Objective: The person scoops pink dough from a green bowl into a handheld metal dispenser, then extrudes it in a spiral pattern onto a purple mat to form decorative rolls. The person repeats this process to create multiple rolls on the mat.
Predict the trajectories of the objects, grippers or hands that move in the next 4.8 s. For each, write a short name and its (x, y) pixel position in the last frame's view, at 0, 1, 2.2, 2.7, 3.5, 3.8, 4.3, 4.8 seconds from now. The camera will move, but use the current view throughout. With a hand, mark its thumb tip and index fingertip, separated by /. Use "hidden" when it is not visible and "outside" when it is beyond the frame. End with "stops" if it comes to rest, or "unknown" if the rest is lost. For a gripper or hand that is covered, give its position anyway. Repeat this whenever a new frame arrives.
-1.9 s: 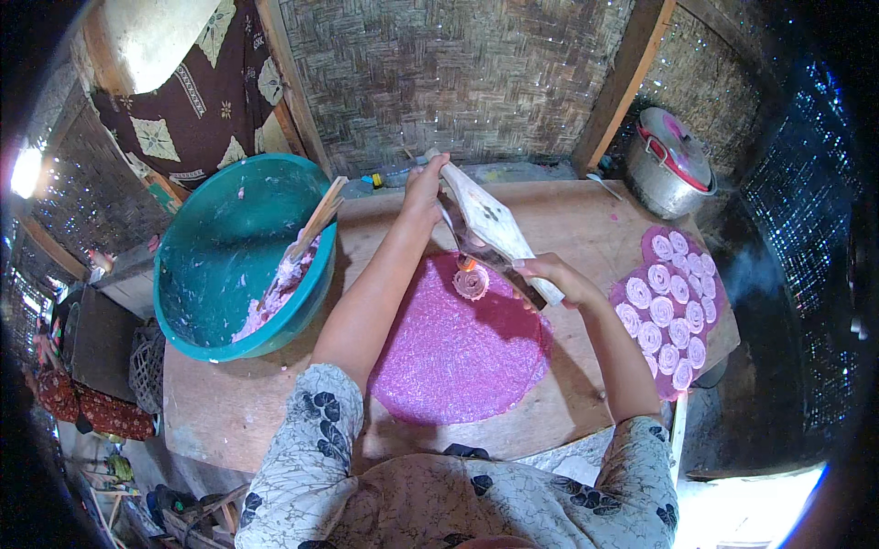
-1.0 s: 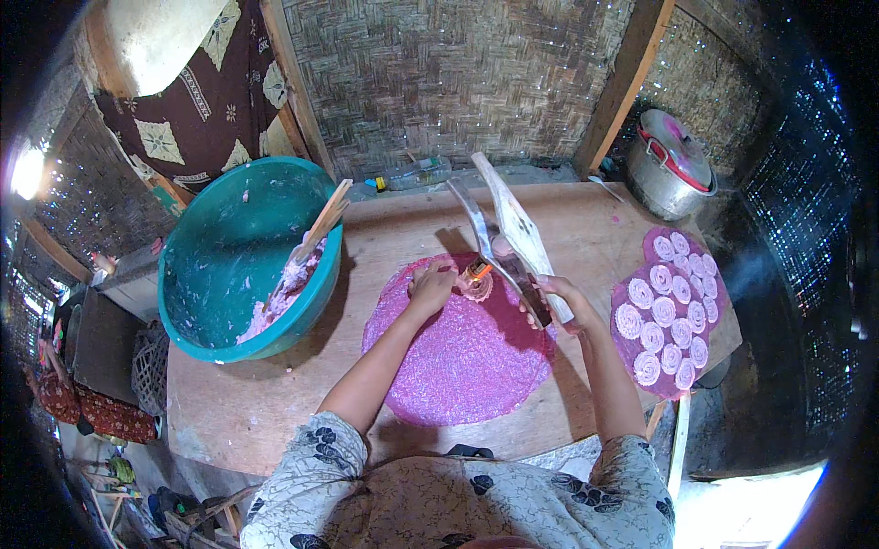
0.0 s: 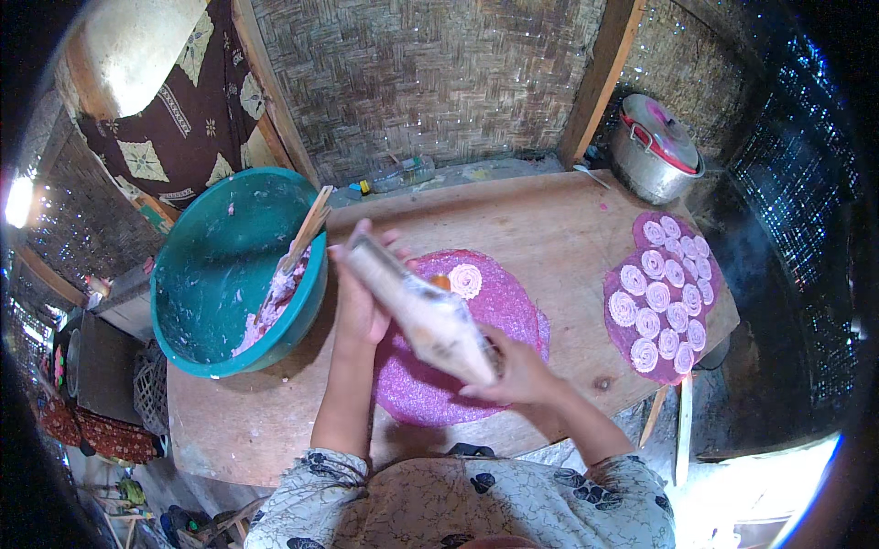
wooden dough press holder with metal can: (423, 310) (368, 348) (510, 282) (507, 280) (507, 286) (517, 275) (502, 286) (504, 284)
wooden press plunger: (434, 329) (383, 393) (536, 265) (523, 257) (522, 261) (532, 252) (519, 266) (513, 259)
left hand: (330, 248)/(368, 221) (340, 347)/(348, 327) (503, 184)/(472, 184) (484, 194)/(462, 201) (480, 190)/(455, 195) (492, 185)/(466, 188) (481, 202)/(456, 203) (463, 201)/(442, 207)
right hand: (468, 393)/(481, 330) (467, 302)/(469, 295) (554, 324)/(542, 322) (545, 298)/(540, 317) (550, 310)/(548, 322) (554, 302)/(556, 310) (558, 292)/(535, 317) (528, 286)/(499, 305)

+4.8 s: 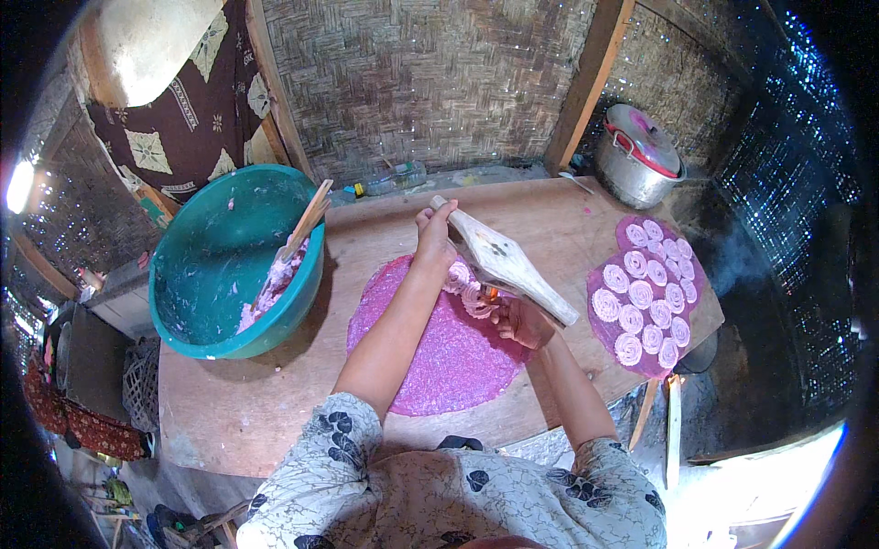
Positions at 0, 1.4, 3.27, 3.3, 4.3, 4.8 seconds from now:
wooden dough press holder with metal can: (492, 279) (514, 311) (515, 329) (516, 329) (453, 313) (350, 379)
wooden press plunger: (500, 255) (528, 287) (528, 314) (529, 314) (472, 311) (368, 397)
left hand: (454, 200)/(434, 206) (482, 226)/(482, 233) (482, 245)/(481, 242) (481, 245)/(480, 243) (410, 236)/(385, 218) (310, 360)/(260, 310)
right hand: (514, 282)/(487, 300) (553, 301)/(552, 339) (568, 320)/(544, 351) (571, 318)/(541, 349) (512, 339)/(511, 333) (514, 336)/(517, 333)

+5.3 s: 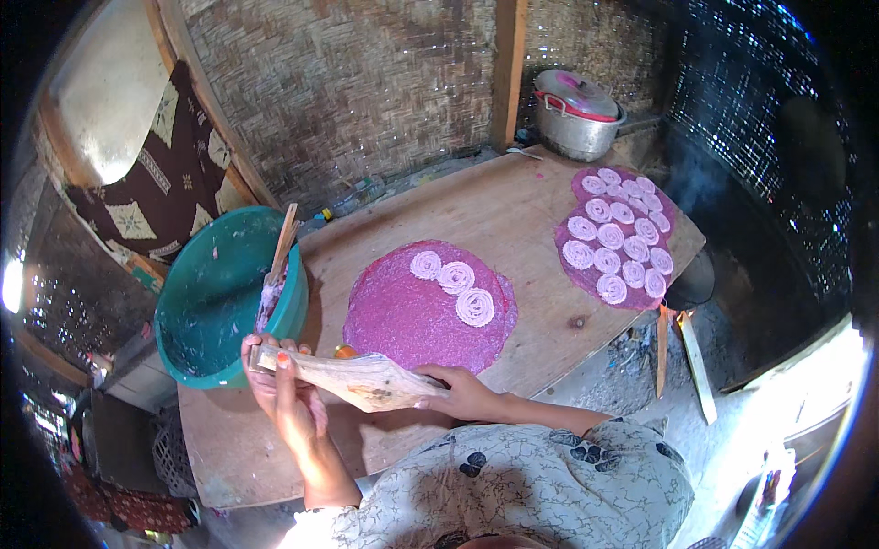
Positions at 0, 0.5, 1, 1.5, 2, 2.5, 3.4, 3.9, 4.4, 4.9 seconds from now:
wooden dough press holder with metal can: (354, 371) (547, 262) (650, 234) (631, 248) (579, 255) (451, 407) (286, 434) (167, 432) (189, 462) (227, 448)
wooden press plunger: (374, 384) (584, 240) (675, 225) (649, 224) (590, 233) (465, 382) (288, 447) (229, 313) (225, 439) (256, 424)
round purple mesh mat: (430, 313) (430, 318) (432, 311) (441, 310) (447, 298) stops
flat wooden dough spatula: (282, 258) (282, 258) (282, 258) (282, 258) (282, 258) (282, 258) (282, 258) (282, 258) (273, 270) (243, 295)
left hand: (281, 360)/(254, 331) (428, 363)/(431, 329) (469, 325)/(449, 304) (464, 327)/(452, 301) (469, 297)/(449, 285) (480, 393)/(474, 371) (360, 437)/(359, 413) (179, 423)/(165, 401) (211, 453)/(193, 441) (235, 429)/(222, 425)
right hand: (421, 399)/(412, 375) (592, 300)/(536, 314) (653, 284)/(617, 285) (643, 278)/(611, 290) (608, 277)/(574, 305) (509, 369)/(506, 365) (269, 432)/(253, 407) (278, 242)/(252, 267) (279, 263)/(279, 261) (245, 274)/(251, 272)

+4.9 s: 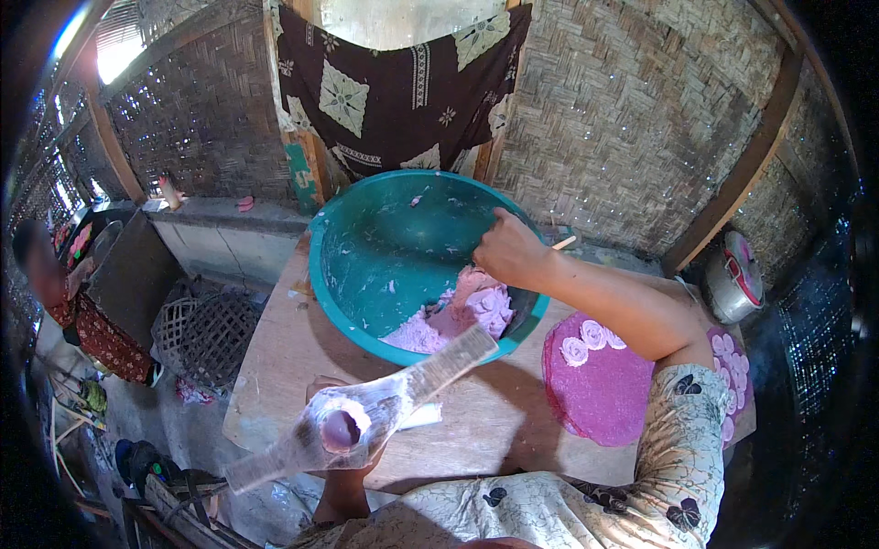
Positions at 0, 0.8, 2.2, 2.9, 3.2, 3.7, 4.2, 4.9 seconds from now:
wooden dough press holder with metal can: (346, 423) (309, 406) (369, 285) (382, 272) (445, 278) (327, 218) (332, 228) (226, 298)
wooden press plunger: (408, 417) (377, 416) (261, 329) (292, 371) (352, 381) (262, 344) (250, 335) (275, 397)
flat wooden dough spatula: (474, 281) (471, 316) (541, 312) (579, 239) (517, 254) (452, 299) (433, 322) (485, 311)
left hand: (371, 408)/(355, 395) (345, 397)/(320, 381) (399, 282)/(390, 263) (425, 268)/(414, 254) (501, 271)/(499, 250) (373, 212)/(361, 196) (356, 217)/(341, 217) (261, 306)/(238, 280)
right hand: (490, 263)/(495, 265) (506, 311)/(498, 299) (611, 333)/(601, 303) (632, 295)/(631, 244) (552, 302)/(554, 255) (504, 346)/(491, 303) (482, 366)/(468, 325) (496, 306)/(497, 301)

